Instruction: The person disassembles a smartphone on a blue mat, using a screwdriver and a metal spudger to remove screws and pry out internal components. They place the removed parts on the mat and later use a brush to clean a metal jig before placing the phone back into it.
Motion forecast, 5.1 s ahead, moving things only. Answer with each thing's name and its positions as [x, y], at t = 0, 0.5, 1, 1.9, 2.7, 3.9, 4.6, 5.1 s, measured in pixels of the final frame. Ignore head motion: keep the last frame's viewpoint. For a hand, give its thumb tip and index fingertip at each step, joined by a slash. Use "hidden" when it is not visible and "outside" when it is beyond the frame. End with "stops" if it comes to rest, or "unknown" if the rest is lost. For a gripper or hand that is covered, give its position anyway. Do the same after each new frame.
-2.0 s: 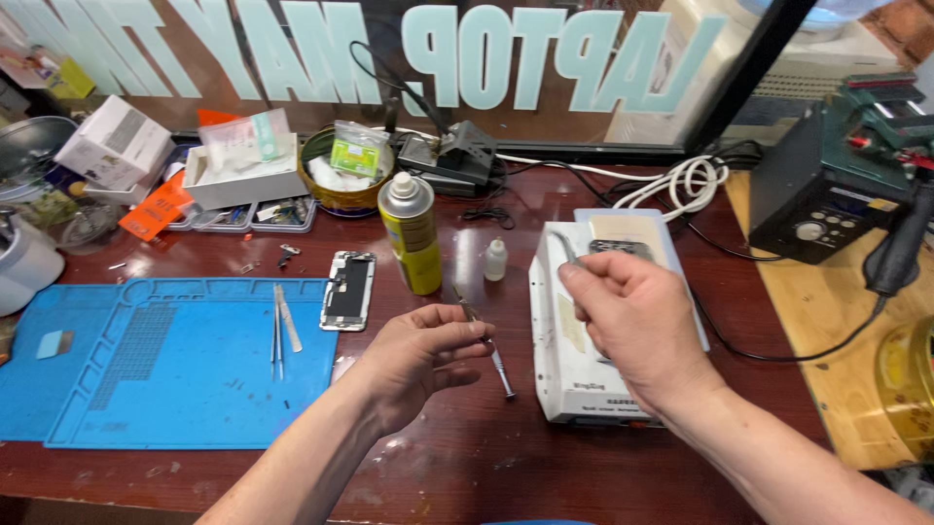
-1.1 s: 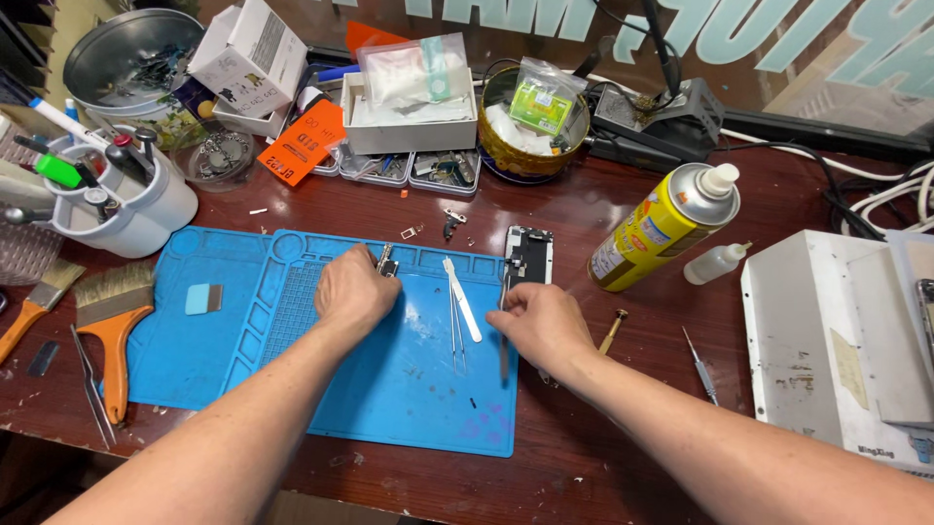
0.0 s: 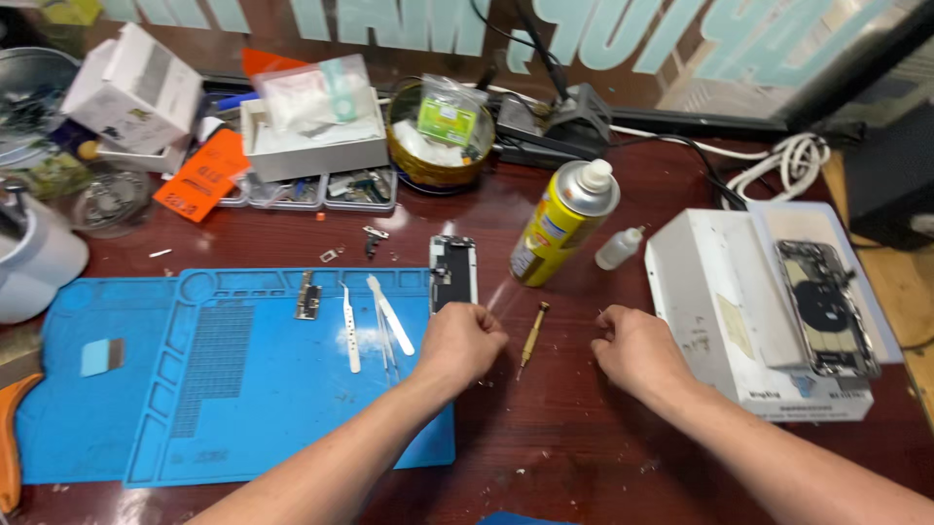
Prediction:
gold screwdriver: [533, 335] [496, 295] [300, 330] [308, 358] stops
silver screwdriver: [576, 333] [536, 335] [336, 350] [347, 351] stops
black phone screen assembly: [454, 273] [454, 273] [454, 273] [445, 251] [246, 288] [233, 339] stops
left hand: [502, 334]/[496, 338] [496, 317]/[479, 319] [296, 358]/[291, 352] [484, 290]/[430, 221] [268, 327]/[172, 255] [462, 305]/[451, 286] [824, 330]/[783, 297] [788, 321]/[755, 297]
right hand: [593, 339]/[598, 325] [537, 337]/[544, 325] [314, 350]/[331, 350] [514, 320]/[510, 321] [530, 284]/[569, 255] [602, 322]/[597, 319] [880, 322]/[868, 311] [920, 262]/[906, 260]

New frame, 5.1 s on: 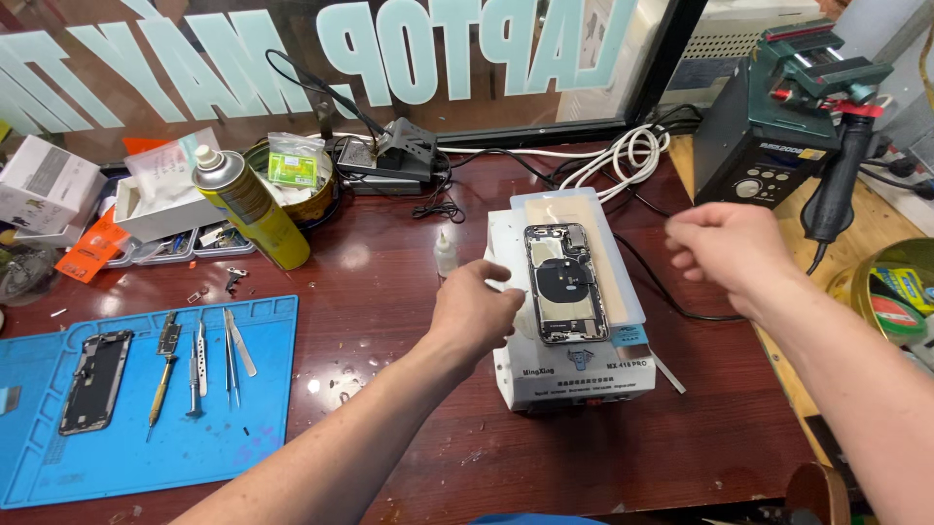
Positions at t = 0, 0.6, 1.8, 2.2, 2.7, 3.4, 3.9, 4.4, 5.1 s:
gold screwdriver: [161, 394] [161, 394] [161, 394] [161, 394] [161, 394] [161, 394] [181, 379] [224, 299] [530, 242]
flat metal spudger strip: [667, 372] [664, 348] [661, 237] [675, 302] [672, 369] hidden hidden hidden hidden
left hand: [512, 301]/[502, 284] [548, 276]/[545, 249] [544, 237]/[542, 233] [514, 260]/[515, 264] [484, 300]/[486, 301] [354, 380]/[353, 378] [186, 402]/[160, 405] [212, 329]/[217, 322] [456, 282]/[459, 282]
right hand: [670, 230]/[668, 230] [663, 365]/[671, 346] [682, 236]/[674, 218] [668, 308]/[674, 323] [667, 326]/[681, 324] [432, 358]/[431, 349] [387, 354]/[392, 352] [237, 320]/[247, 297] [533, 232]/[541, 228]

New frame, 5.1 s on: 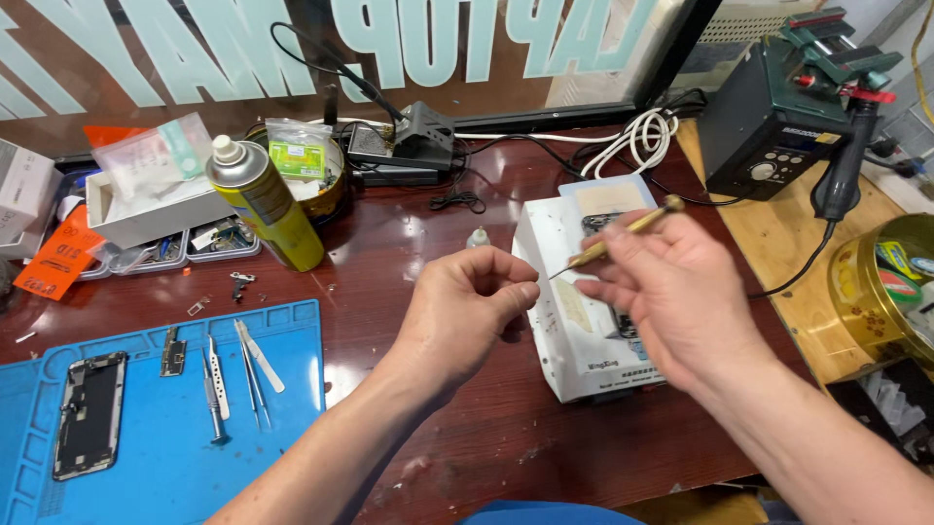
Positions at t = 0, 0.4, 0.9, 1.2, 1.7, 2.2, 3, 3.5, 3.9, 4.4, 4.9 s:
gold screwdriver: [613, 241] [727, 167] [696, 184] [687, 189] [684, 190] [687, 188] [684, 191] [660, 197] [647, 220] [658, 200] [661, 213]
open smartphone chassis: [610, 262] [628, 271] [625, 275] [623, 273] [622, 270] [626, 269] [627, 270] [620, 274] [627, 274] stops
left hand: [536, 286]/[537, 286] [675, 340]/[583, 225] [664, 350]/[580, 241] [660, 347]/[579, 240] [658, 344]/[577, 240] [662, 345]/[576, 237] [659, 348]/[576, 239] [653, 350]/[569, 244] stops
right hand: [620, 230]/[618, 225] [709, 172]/[749, 119] [683, 185]/[712, 137] [672, 193]/[701, 143] [669, 193]/[697, 142] [670, 193]/[697, 143] [648, 200]/[675, 169] [643, 204]/[629, 172] [644, 207]/[628, 189] [640, 209]/[630, 188] [653, 212]/[639, 190]

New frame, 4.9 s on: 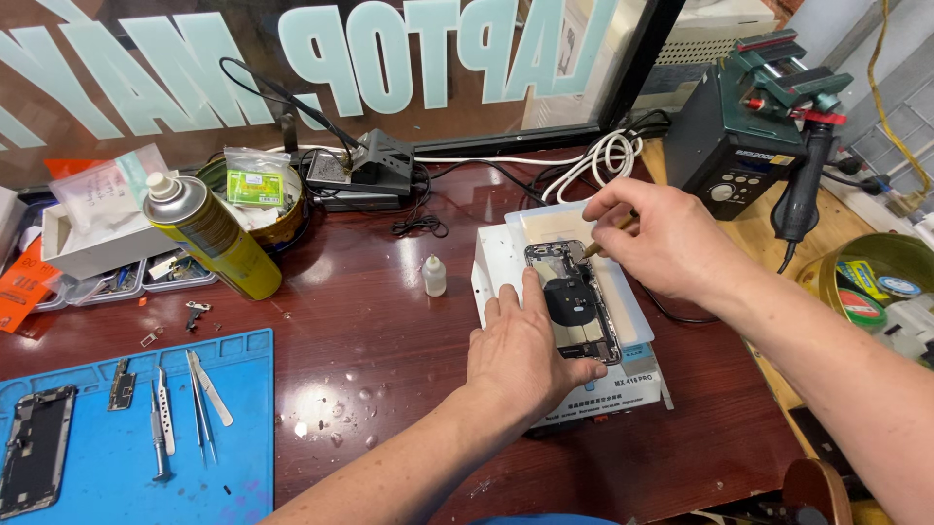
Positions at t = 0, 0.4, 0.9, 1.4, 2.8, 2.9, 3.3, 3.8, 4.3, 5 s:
gold screwdriver: [606, 238] [634, 227] [561, 246] [473, 246] [642, 235] [643, 235] [648, 234] [681, 336] [661, 341] [671, 272]
open smartphone chassis: [572, 303] [578, 302] [569, 310] [569, 310] [569, 310] [579, 294] [585, 289] [584, 291] [590, 296] [584, 299]
left hand: [606, 381]/[521, 272] [617, 380]/[521, 269] [509, 266]/[510, 273] [246, 325]/[246, 335] [554, 315]/[510, 274] [569, 334]/[508, 279] [597, 357]/[552, 291] [593, 360]/[523, 265] [591, 364]/[510, 267] [588, 362]/[503, 264]
right hand: [599, 236]/[587, 214] [624, 224]/[620, 202] [573, 226]/[564, 217] [460, 237]/[461, 221] [639, 227]/[647, 204] [635, 229]/[641, 205] [642, 226]/[647, 202] [686, 335]/[693, 336] [655, 377]/[665, 360] [686, 291]/[689, 283]

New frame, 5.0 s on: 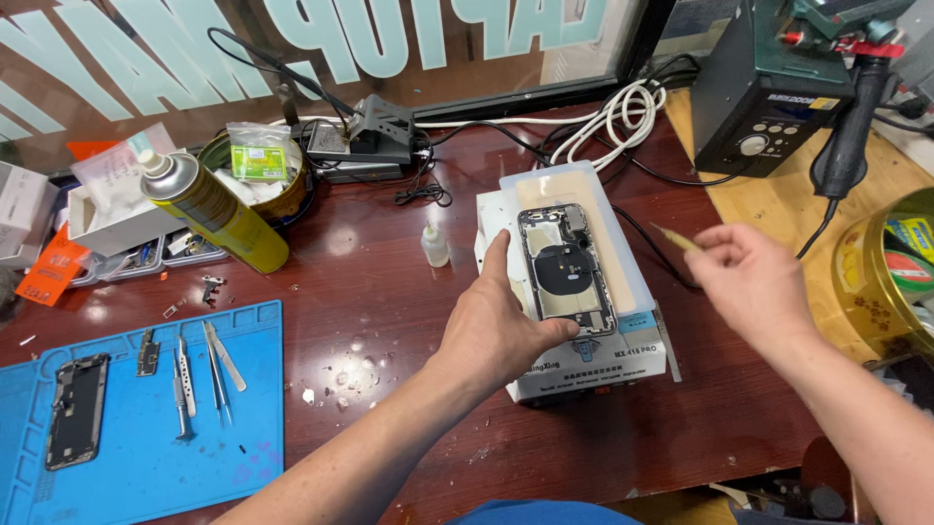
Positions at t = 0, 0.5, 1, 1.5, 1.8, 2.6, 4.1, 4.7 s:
gold screwdriver: [680, 241] [636, 169] [614, 172] [579, 178] [578, 170] [657, 219] [64, 383] [77, 372]
left hand: [572, 337]/[490, 236] [583, 344]/[512, 233] [579, 344]/[510, 235] [580, 347]/[509, 236] [581, 347]/[511, 237] [587, 311]/[511, 228] [6, 354]/[45, 358] outside
right hand: [695, 261]/[701, 252] [631, 161]/[656, 116] [610, 168]/[623, 134] [571, 152]/[586, 141] [566, 171]/[567, 155] [690, 216]/[684, 212] [57, 404]/[85, 406] [64, 391]/[80, 397]

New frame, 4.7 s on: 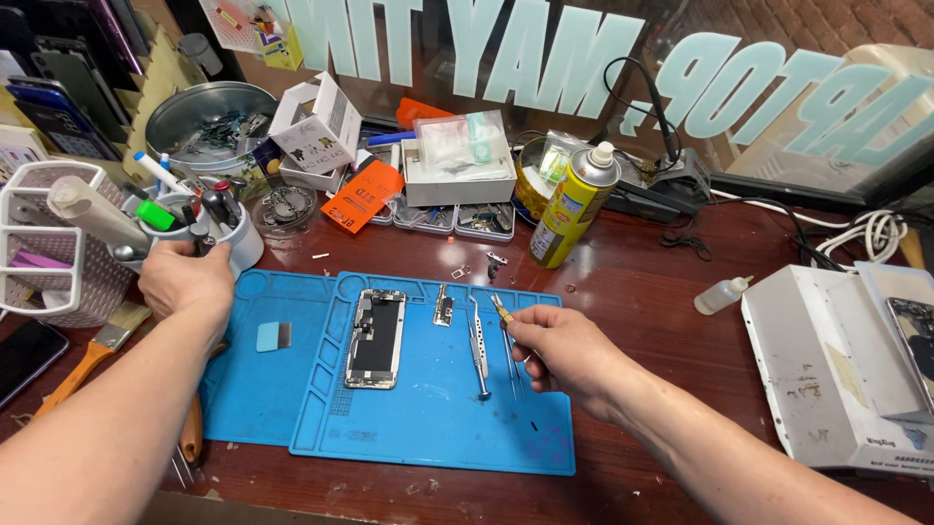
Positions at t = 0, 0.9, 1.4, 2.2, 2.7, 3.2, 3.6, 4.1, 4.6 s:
gold screwdriver: [505, 315] [555, 363] [594, 369] [681, 383] stops
open smartphone chassis: [916, 347] [916, 347] [916, 347] [933, 366] [923, 368] stops
bronze screwdriver with purple end: [139, 252] [437, 297] [727, 306] outside outside outside outside outside outside
left hand: [226, 249]/[197, 254] [431, 266]/[426, 271] [741, 289]/[718, 293] outside/[903, 328] outside/[908, 331] outside/[914, 360] outside/[911, 367] outside/[914, 365] outside/[916, 367]
right hand: [509, 328]/[507, 337] [554, 354]/[560, 340] [736, 320]/[719, 301] outside outside outside outside outside outside

